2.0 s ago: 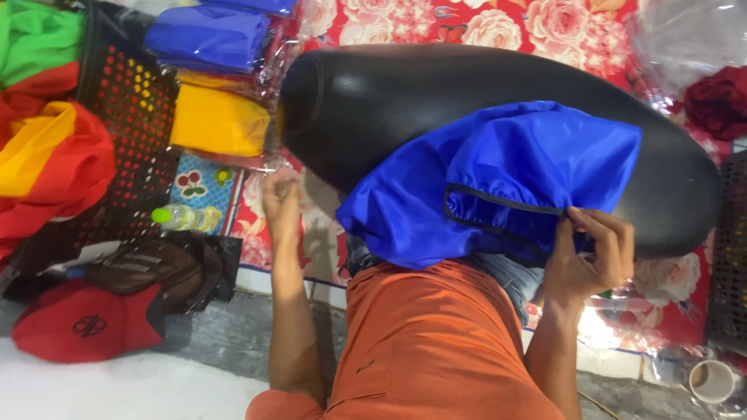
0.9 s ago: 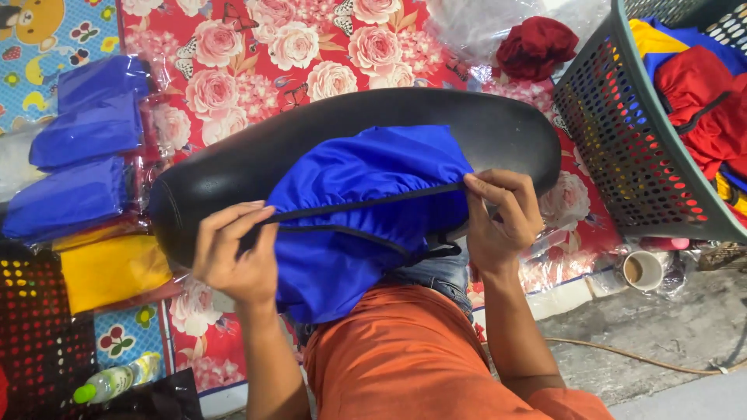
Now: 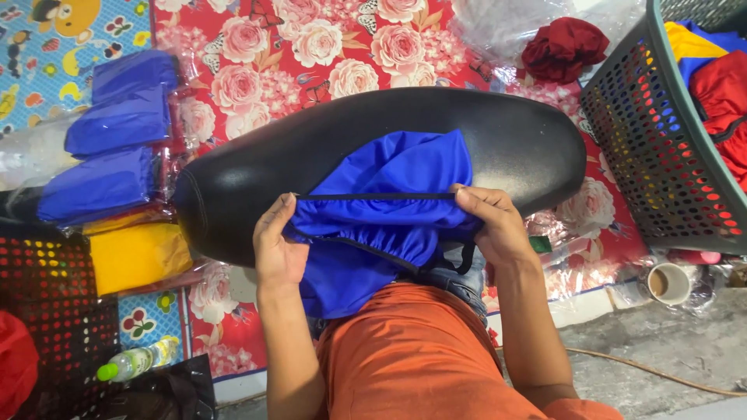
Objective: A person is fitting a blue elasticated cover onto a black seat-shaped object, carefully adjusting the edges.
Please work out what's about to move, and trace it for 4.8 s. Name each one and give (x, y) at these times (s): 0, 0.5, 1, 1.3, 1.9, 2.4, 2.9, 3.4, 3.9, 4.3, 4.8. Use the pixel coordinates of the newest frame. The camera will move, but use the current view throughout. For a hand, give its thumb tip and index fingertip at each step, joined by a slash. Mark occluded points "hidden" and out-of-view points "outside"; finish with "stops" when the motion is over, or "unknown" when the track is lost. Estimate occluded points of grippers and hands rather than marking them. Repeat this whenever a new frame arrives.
blue elasticated seat cover with black trim: (376, 218) (369, 215) (372, 199) (370, 202) (378, 208) (379, 210) (375, 217) (376, 220) (381, 210) (380, 201) (385, 205)
left hand: (291, 198)/(296, 205) (286, 206)/(287, 203) (402, 228)/(401, 208) (368, 200)/(378, 209) (319, 227)/(311, 231) (305, 216)/(298, 226) (350, 225)/(354, 225) (344, 215)/(348, 222) (344, 223)/(344, 199) (393, 201)/(400, 198) (360, 195)/(363, 199)
right hand: (462, 194)/(457, 208) (440, 196)/(439, 196) (437, 205)/(434, 211) (442, 194)/(439, 204) (479, 164)/(480, 170) (467, 167)/(469, 175) (423, 213)/(421, 209) (436, 190)/(433, 200) (443, 191)/(450, 203) (424, 207)/(435, 208) (457, 202)/(455, 213)

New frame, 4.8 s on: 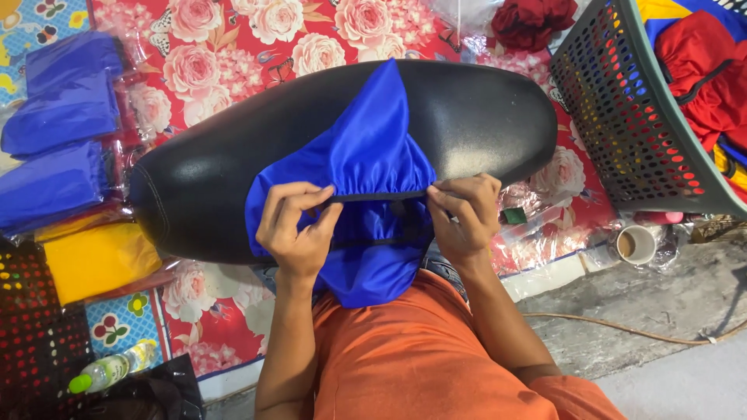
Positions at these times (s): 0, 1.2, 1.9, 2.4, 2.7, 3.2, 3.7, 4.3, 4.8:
blue elasticated seat cover with black trim: (356, 192) (357, 182) (364, 177) (370, 186) (377, 185) (379, 184) (369, 184) (376, 183) (364, 190)
left hand: (329, 184)/(332, 189) (258, 197)/(260, 204) (265, 196)/(266, 208) (284, 209)/(281, 204) (285, 203)/(296, 199) (289, 204)/(295, 197) (267, 203)/(271, 201) (328, 188)/(331, 201) (294, 206)/(301, 221)
right hand: (431, 185)/(430, 196) (458, 195)/(462, 159) (327, 248)/(353, 216) (356, 207)/(347, 204) (365, 194)/(362, 190) (366, 194)/(363, 189) (379, 176)/(367, 165) (414, 166)/(403, 167) (452, 162)/(450, 163)

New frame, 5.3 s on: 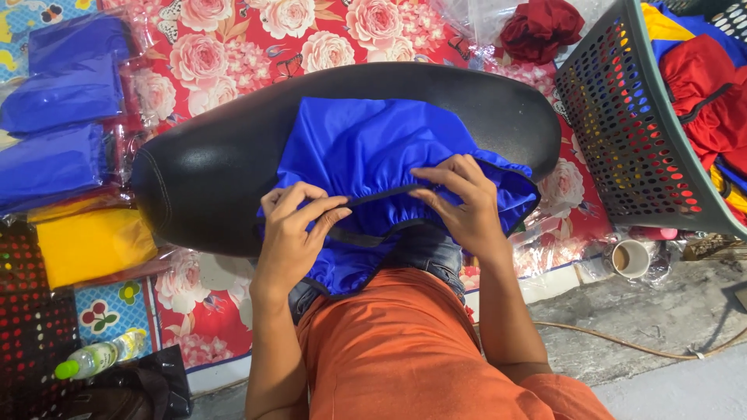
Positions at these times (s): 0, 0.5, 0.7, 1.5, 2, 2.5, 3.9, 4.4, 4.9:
blue elasticated seat cover with black trim: (385, 184) (388, 189) (389, 187) (377, 186) (366, 192) (362, 192) (357, 195) stops
left hand: (345, 205)/(345, 202) (317, 194)/(320, 215) (343, 210)/(342, 202) (393, 192)/(399, 197) (324, 182)/(327, 200) (327, 194)/(335, 191) (292, 200)/(310, 197) (380, 190)/(386, 195) (326, 192)/(327, 201)
right hand: (412, 186)/(413, 171) (430, 173)/(436, 198) (415, 194)/(414, 186) (428, 189)/(427, 200) (462, 168)/(460, 179) (445, 175)/(443, 177) (441, 184)/(446, 193) (430, 183)/(433, 197) (450, 168)/(455, 177)

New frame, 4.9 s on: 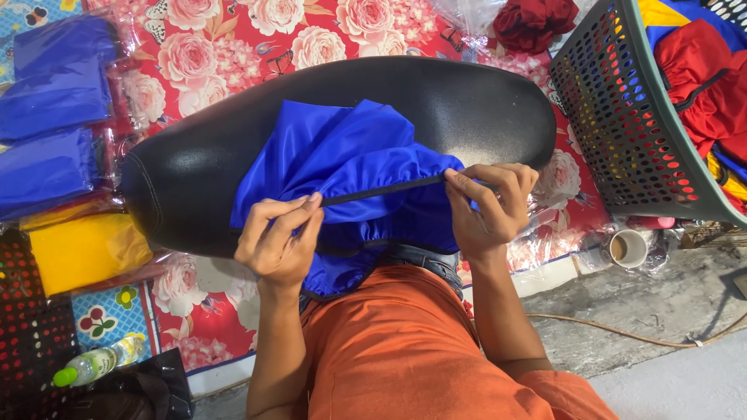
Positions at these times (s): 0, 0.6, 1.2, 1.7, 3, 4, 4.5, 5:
left hand: (317, 191)/(318, 201) (337, 196)/(338, 194) (298, 188)/(302, 218) (324, 199)/(326, 201) (329, 183)/(334, 190) (286, 190)/(290, 196) (311, 195)/(319, 208) (291, 190)/(300, 211)
right hand: (443, 163)/(448, 173) (418, 176)/(412, 166) (447, 163)/(446, 192) (421, 186)/(417, 190) (439, 175)/(443, 190) (464, 160)/(466, 172) (426, 178)/(424, 193) (447, 163)/(446, 186)

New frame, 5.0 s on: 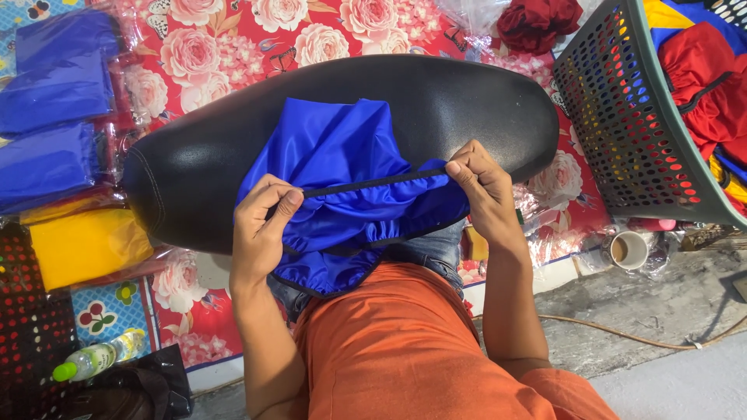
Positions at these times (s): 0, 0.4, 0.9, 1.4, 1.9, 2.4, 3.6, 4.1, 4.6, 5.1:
left hand: (294, 186)/(303, 208) (338, 199)/(334, 186) (333, 216)/(303, 177) (366, 186)/(370, 194) (287, 183)/(298, 199) (259, 196)/(259, 209) (282, 187)/(290, 207) (313, 198)/(316, 204) (360, 220)/(333, 211) (366, 201)/(364, 191)
right hand: (451, 162)/(449, 184) (411, 195)/(411, 182) (457, 168)/(463, 192) (436, 185)/(441, 201) (432, 188)/(422, 188) (455, 167)/(457, 169) (427, 179)/(423, 190) (399, 194)/(405, 184) (418, 189)/(433, 204) (415, 186)/(421, 204)

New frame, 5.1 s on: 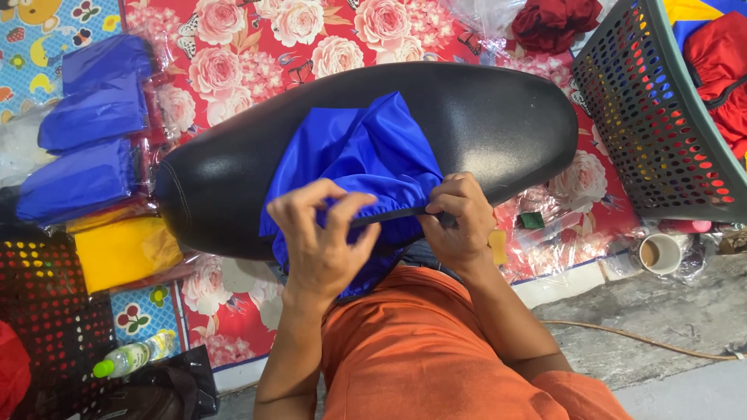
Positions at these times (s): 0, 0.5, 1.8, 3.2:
blue elasticated seat cover with black trim: (356, 187) (366, 183) (366, 203) (367, 187)
left hand: (373, 205)/(370, 195) (313, 192)/(317, 210) (302, 219)/(303, 230) (363, 232)/(349, 195)
right hand: (422, 189)/(428, 207) (450, 165)/(448, 177) (428, 190)/(432, 205) (443, 175)/(448, 183)

